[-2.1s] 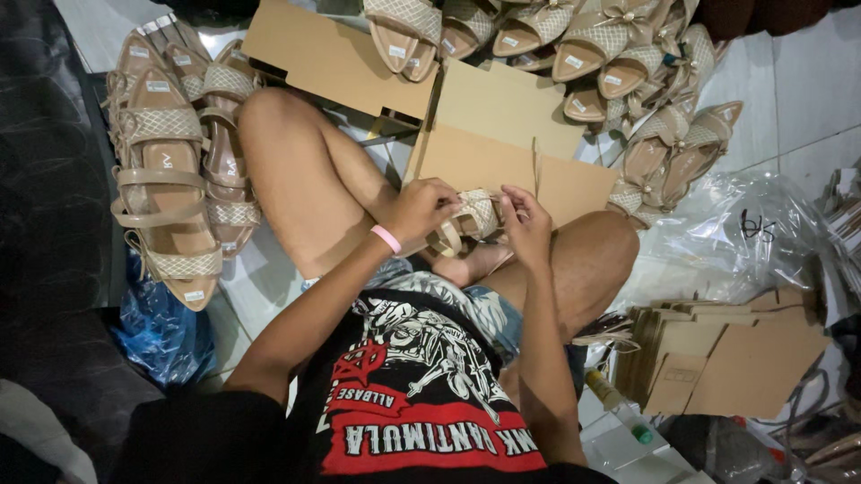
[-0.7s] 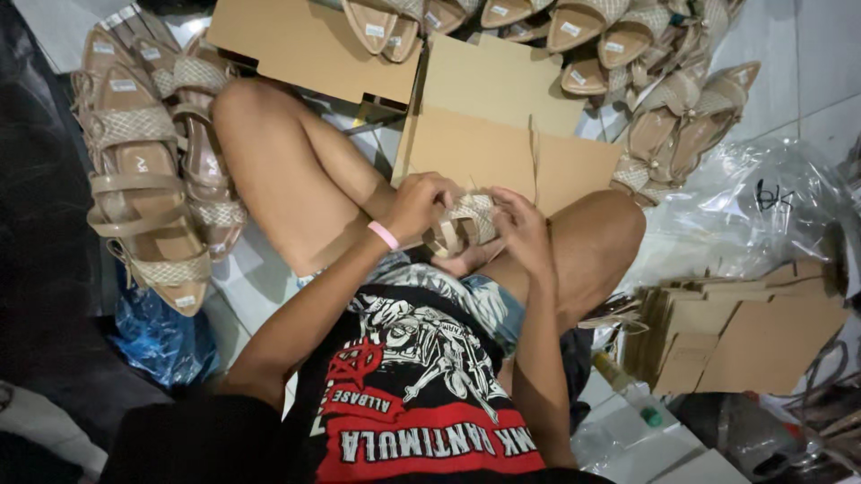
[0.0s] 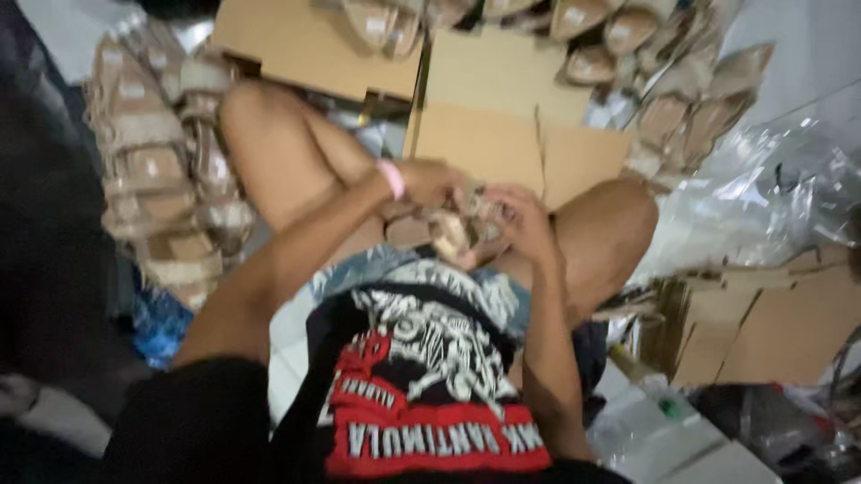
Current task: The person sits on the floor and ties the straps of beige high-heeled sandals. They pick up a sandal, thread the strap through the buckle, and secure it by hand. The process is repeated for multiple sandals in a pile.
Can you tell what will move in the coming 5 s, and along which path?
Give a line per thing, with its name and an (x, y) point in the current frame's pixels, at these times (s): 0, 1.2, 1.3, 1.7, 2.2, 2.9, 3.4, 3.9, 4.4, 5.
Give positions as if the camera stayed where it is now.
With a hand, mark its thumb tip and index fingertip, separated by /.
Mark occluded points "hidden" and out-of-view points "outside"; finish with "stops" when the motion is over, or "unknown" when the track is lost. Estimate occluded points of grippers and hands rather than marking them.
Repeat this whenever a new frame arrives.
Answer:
left hand: (444, 208)/(465, 205) (461, 220)/(481, 211) (452, 221)/(464, 215) (463, 210)/(469, 203) (450, 211)/(453, 203) (451, 223)/(460, 203) (456, 212)/(466, 205) (472, 213)/(465, 207) stops
right hand: (483, 218)/(484, 201) (488, 206)/(487, 193) (485, 206)/(486, 193) (487, 205)/(490, 193) (487, 207)/(484, 196) (485, 208)/(484, 197) (487, 208)/(485, 197) (490, 203)/(483, 200) (490, 205)/(484, 201) (504, 231)/(502, 216)

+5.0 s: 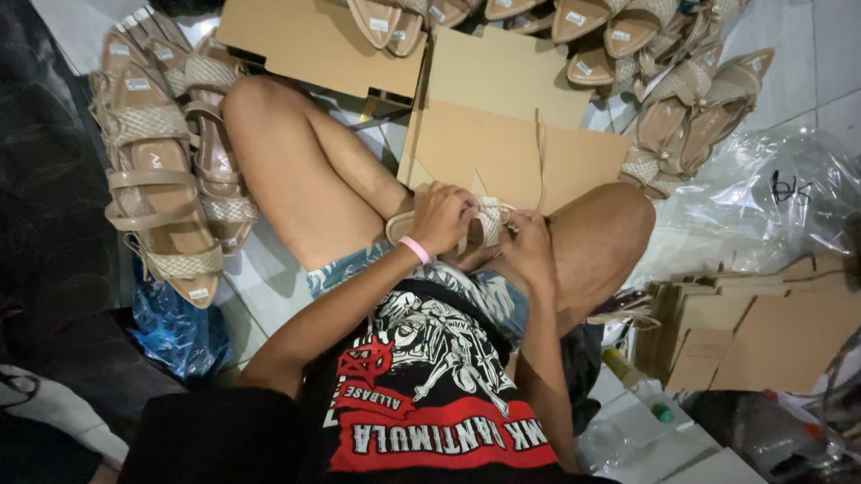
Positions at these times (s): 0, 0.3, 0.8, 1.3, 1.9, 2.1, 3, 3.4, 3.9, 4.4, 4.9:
left hand: (475, 208)/(474, 205) (472, 207)/(473, 206) (463, 195)/(464, 178) (473, 208)/(475, 192) (481, 206)/(482, 201) (480, 204)/(483, 200) (480, 218)/(488, 214) (481, 217)/(486, 213) (472, 213)/(473, 207) (466, 211)/(467, 201) (471, 206)/(468, 201)
right hand: (503, 230)/(501, 216) (500, 222)/(501, 209) (500, 213)/(502, 195) (495, 209)/(494, 200) (493, 210)/(500, 205) (498, 213)/(500, 211) (503, 213)/(511, 218) (508, 201)/(511, 205) (507, 217)/(514, 209) (516, 214)/(513, 211) (501, 219)/(505, 215)

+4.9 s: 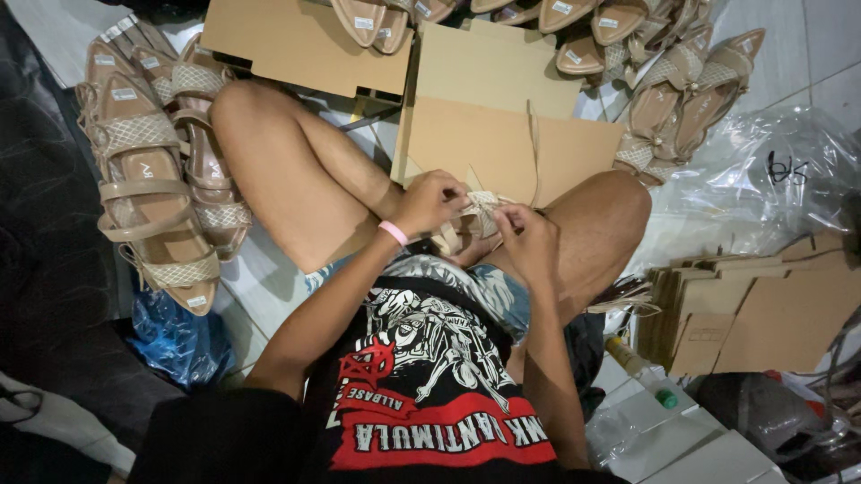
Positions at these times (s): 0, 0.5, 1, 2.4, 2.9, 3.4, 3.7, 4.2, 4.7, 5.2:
left hand: (466, 201)/(463, 197) (462, 204)/(458, 200) (463, 197)/(465, 192) (467, 196)/(466, 193) (478, 193)/(474, 190) (461, 186)/(465, 187) (467, 182)/(462, 183) (477, 188)/(471, 187) (466, 185)/(467, 185) (468, 199)/(464, 184)
right hand: (496, 213)/(500, 209) (491, 211)/(497, 208) (500, 206)/(506, 198) (479, 219)/(486, 221) (471, 215)/(483, 218) (472, 217)/(485, 222) (471, 216)/(484, 226) (473, 212)/(486, 218) (476, 218)/(477, 218) (475, 225)/(487, 227)

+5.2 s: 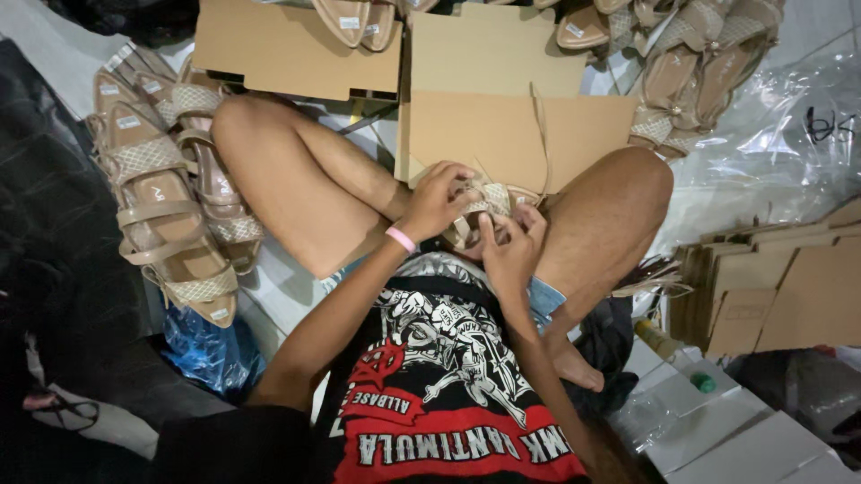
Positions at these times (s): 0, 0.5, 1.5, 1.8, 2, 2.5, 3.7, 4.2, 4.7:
left hand: (474, 194)/(468, 178) (466, 204)/(465, 195) (465, 188)/(465, 186) (466, 187)/(465, 184) (462, 186)/(461, 179) (462, 188)/(461, 170) (483, 193)/(479, 190) (485, 195)/(485, 181) (477, 213)/(470, 165)
right hand: (483, 220)/(496, 220) (486, 206)/(492, 191) (484, 197)/(491, 192) (484, 195)/(491, 190) (485, 195)/(492, 190) (519, 192)/(514, 177) (498, 206)/(507, 204) (504, 208)/(510, 210) (511, 195)/(513, 191)

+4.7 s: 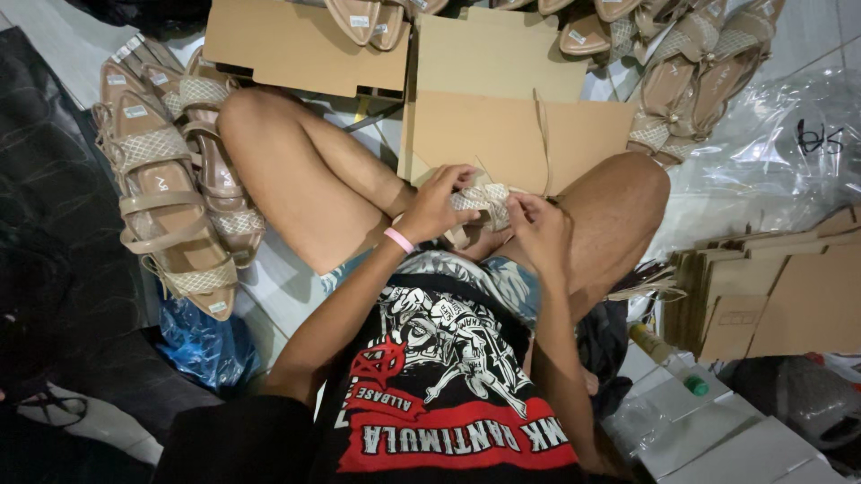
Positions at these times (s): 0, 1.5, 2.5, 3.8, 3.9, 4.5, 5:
beige woven-strap sandal: (475, 214) (473, 217) (477, 213) (477, 211) (477, 211) (476, 206) (477, 171)
left hand: (477, 216)/(471, 168) (489, 210)/(486, 197) (472, 187)/(472, 179) (473, 205)/(472, 175) (476, 207)/(473, 175) (472, 227)/(460, 182) (463, 190)/(452, 157)
right hand: (511, 199)/(514, 195) (506, 201)/(507, 204) (501, 218)/(510, 212) (528, 198)/(527, 193) (527, 196)/(525, 192) (515, 198)/(520, 195) (526, 174)/(525, 163)

